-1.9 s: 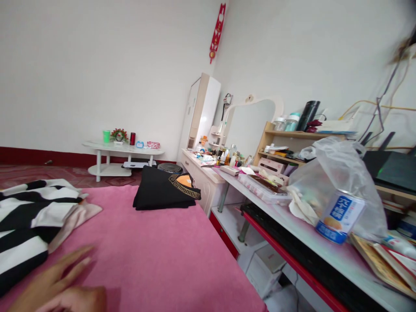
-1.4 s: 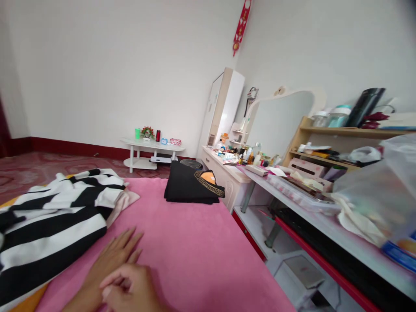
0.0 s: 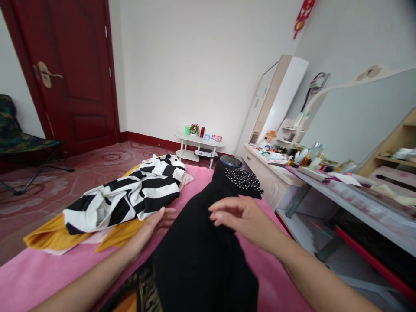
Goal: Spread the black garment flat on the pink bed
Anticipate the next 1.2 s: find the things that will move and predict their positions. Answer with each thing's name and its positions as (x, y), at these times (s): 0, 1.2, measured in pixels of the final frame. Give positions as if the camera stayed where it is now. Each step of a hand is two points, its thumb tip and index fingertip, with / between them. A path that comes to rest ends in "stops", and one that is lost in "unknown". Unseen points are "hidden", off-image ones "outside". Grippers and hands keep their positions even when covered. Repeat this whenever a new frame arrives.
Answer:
black trousers with gold-patterned waistband: (195, 251) (176, 254)
right hand: (216, 218)/(209, 217) (266, 277)/(265, 282)

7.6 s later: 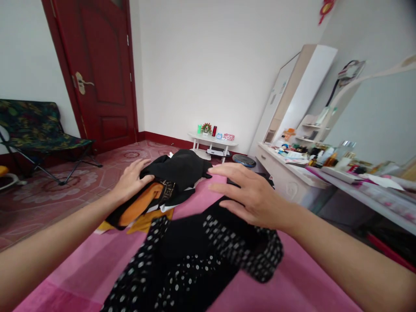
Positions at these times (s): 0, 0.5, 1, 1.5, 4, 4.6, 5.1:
black polka-dot top: (195, 256) (213, 250) (220, 256) (196, 246) (163, 228) (141, 236) (126, 238)
left hand: (153, 175)/(152, 161) (182, 270)/(198, 238) (169, 282)/(186, 274) (160, 236)/(165, 217) (74, 260)/(118, 229) (55, 262)/(81, 248) (195, 264)/(210, 253)
right hand: (223, 202)/(207, 193) (261, 244)/(251, 222) (262, 231)/(269, 230) (246, 218)/(241, 211) (233, 210)/(219, 199) (196, 203)/(187, 199) (226, 199)/(226, 190)

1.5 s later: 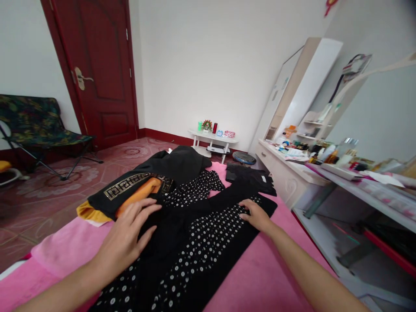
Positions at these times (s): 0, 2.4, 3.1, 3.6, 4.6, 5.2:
black polka-dot top: (192, 238) (158, 220) (137, 228) (122, 229) (111, 234) (104, 251)
left hand: (156, 228)/(162, 210) (71, 249)/(115, 221) (54, 251)/(79, 238) (190, 256)/(206, 246) (96, 205)/(92, 199) (104, 213)/(109, 187)
right hand: (243, 213)/(239, 206) (230, 205)/(216, 194) (193, 198)/(185, 193) (224, 194)/(224, 186) (222, 206)/(220, 203) (221, 207)/(220, 204)

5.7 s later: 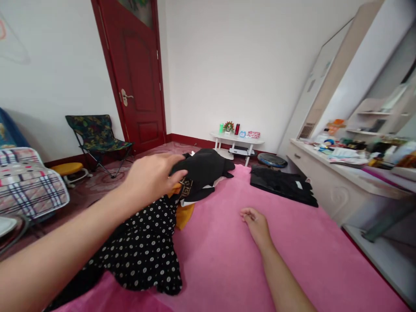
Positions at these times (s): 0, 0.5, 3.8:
plain black garment: (283, 185) (283, 185) (251, 234)
right hand: (245, 214)/(242, 212) (248, 211)/(246, 210) (303, 184)/(311, 176)

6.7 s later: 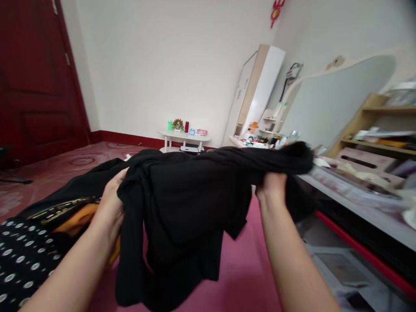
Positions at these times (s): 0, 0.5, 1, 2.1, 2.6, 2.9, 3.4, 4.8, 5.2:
plain black garment: (195, 204) (195, 223) (195, 223) (195, 223) (195, 223) (195, 223) (188, 222) (206, 254) (204, 238)
left hand: (133, 176)/(135, 171) (190, 225)/(191, 214) (189, 225)/(190, 213) (187, 226)/(190, 214) (190, 224)/(190, 214) (189, 224)/(190, 214) (207, 255)/(200, 255) outside (185, 194)/(184, 178)
right hand: (256, 162)/(261, 155) (214, 232)/(215, 213) (339, 195)/(344, 178) (378, 200)/(368, 181) (214, 267)/(208, 230) (209, 235)/(207, 233) (223, 223)/(223, 224) (264, 265)/(255, 258) (226, 197)/(233, 185)

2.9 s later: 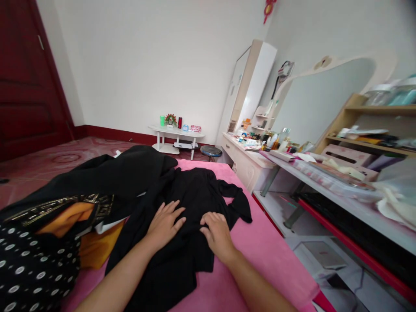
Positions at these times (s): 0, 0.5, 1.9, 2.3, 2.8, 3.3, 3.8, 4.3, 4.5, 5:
plain black garment: (185, 221) (183, 216) (201, 246) (199, 232) (194, 235) (197, 218) (201, 214) (198, 221) (200, 242) (206, 250)
left hand: (184, 219)/(185, 209) (202, 246)/(195, 247) outside (179, 190)/(178, 173) (177, 188)/(174, 188) (185, 172)/(187, 155) (155, 243)/(174, 240) (118, 248)/(129, 253) (83, 310)/outside (209, 235)/(207, 219)
right hand: (203, 228)/(202, 226) (217, 216)/(217, 217) (255, 252)/(247, 246) (220, 192)/(226, 179) (214, 190)/(219, 188) (222, 176)/(225, 165) (234, 284)/(218, 247) (260, 252)/(241, 247) (281, 280)/(267, 281) (236, 225)/(231, 219)

